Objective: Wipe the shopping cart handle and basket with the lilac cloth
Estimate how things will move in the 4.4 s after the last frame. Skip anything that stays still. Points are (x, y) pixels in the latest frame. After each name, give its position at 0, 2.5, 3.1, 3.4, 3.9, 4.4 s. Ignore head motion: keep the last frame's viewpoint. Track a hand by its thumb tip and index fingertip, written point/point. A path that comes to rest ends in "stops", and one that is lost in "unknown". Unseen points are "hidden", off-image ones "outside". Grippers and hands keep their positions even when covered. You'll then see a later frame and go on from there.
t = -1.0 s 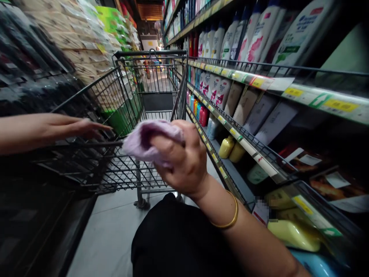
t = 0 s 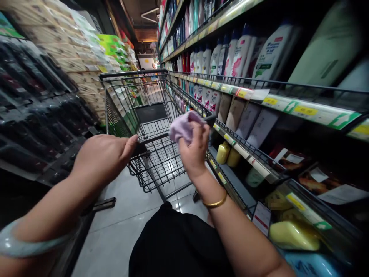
lilac cloth: (183, 127) (174, 148) (167, 157) (198, 142) (206, 140) (212, 140)
black wire shopping cart: (155, 123) (163, 116) (161, 116) (163, 117) (165, 117) (167, 117)
left hand: (139, 140)/(123, 157) (143, 130)/(148, 121) (146, 129)/(151, 121) (145, 130)/(150, 122) (164, 130)/(161, 122) (170, 130)/(172, 130)
right hand: (183, 138)/(185, 123) (175, 155)/(176, 144) (173, 163)/(170, 154) (199, 146)/(199, 136) (205, 141)/(209, 132) (211, 139)/(216, 131)

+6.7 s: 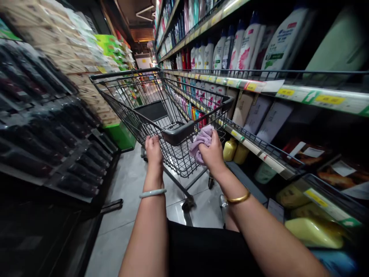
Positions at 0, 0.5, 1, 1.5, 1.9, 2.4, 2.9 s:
lilac cloth: (201, 142) (202, 141) (218, 134) (239, 125) (248, 124) (259, 120) (195, 127)
black wire shopping cart: (163, 119) (161, 122) (156, 124) (148, 131) (145, 131) (152, 131) (152, 129)
left hand: (153, 135)/(159, 138) (157, 139)/(159, 142) (171, 140)/(171, 147) (144, 141)/(139, 137) (144, 139)/(139, 137) (152, 144)/(147, 142) (158, 145)/(152, 144)
right hand: (200, 143)/(205, 129) (200, 142)/(204, 130) (214, 136)/(217, 126) (230, 129)/(239, 120) (237, 127)/(251, 119) (247, 125)/(264, 112) (197, 134)/(189, 128)

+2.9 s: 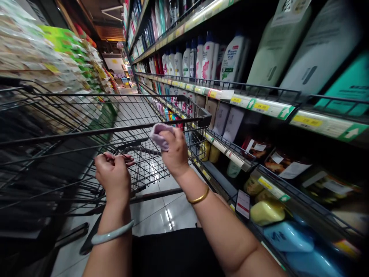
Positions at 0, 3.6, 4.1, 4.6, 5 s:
lilac cloth: (160, 135) (182, 143) (178, 150) (174, 156) (152, 131)
black wire shopping cart: (112, 140) (107, 158) (95, 161) (85, 166) (62, 177)
left hand: (122, 157)/(114, 156) (146, 170)/(116, 156) (142, 172)/(115, 157) stops
right hand: (162, 142)/(154, 137) (179, 147)/(183, 134) unknown

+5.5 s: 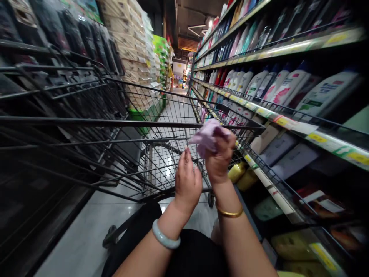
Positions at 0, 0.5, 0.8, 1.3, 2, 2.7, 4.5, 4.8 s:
lilac cloth: (208, 136) (205, 142) (172, 162) (197, 157) (192, 155) hidden (200, 141) (211, 140)
black wire shopping cart: (144, 142) (142, 142) (143, 139) (147, 140) (152, 132) hidden (177, 113) (181, 113)
left hand: (196, 167)/(190, 148) (160, 162)/(150, 149) (144, 162)/(126, 153) (147, 159)/(123, 145) (168, 157)/(158, 140) unknown
right hand: (208, 144)/(210, 133) (199, 146)/(204, 137) (174, 164)/(170, 159) (194, 160)/(190, 156) (195, 160)/(191, 152) unknown

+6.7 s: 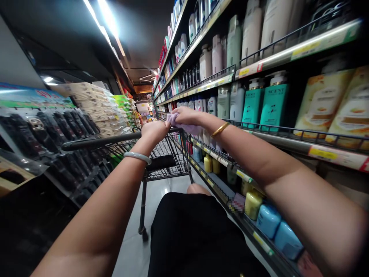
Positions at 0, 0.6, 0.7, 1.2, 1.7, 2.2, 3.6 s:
lilac cloth: (175, 120) (208, 122) (207, 127) (206, 151) (208, 157) (207, 155) (206, 152)
black wire shopping cart: (155, 152) (155, 160) (154, 160) (159, 161) (164, 160) (160, 162) (157, 160)
left hand: (168, 122)/(163, 129) (176, 126)/(172, 133) (177, 126)/(172, 133) (182, 124)/(173, 136) (177, 125)/(170, 134) (173, 126)/(165, 136) (174, 126)/(167, 130)
right hand: (176, 120)/(172, 118) (207, 123)/(208, 113) (207, 126)/(207, 118) (208, 144)/(210, 139) (209, 152)/(209, 145) (206, 157)/(211, 142) (204, 156)/(210, 143)

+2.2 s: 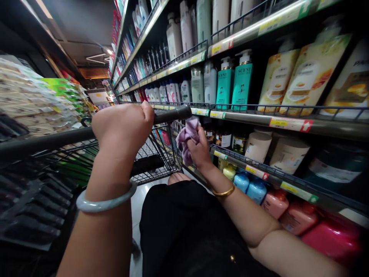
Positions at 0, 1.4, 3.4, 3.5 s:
lilac cloth: (188, 138) (186, 135) (183, 147) (185, 150)
left hand: (143, 102)/(134, 120) (145, 101)/(137, 112) stops
right hand: (186, 139)/(190, 124) (184, 140)/(189, 125) (183, 133)/(184, 130) (181, 135)/(183, 134)

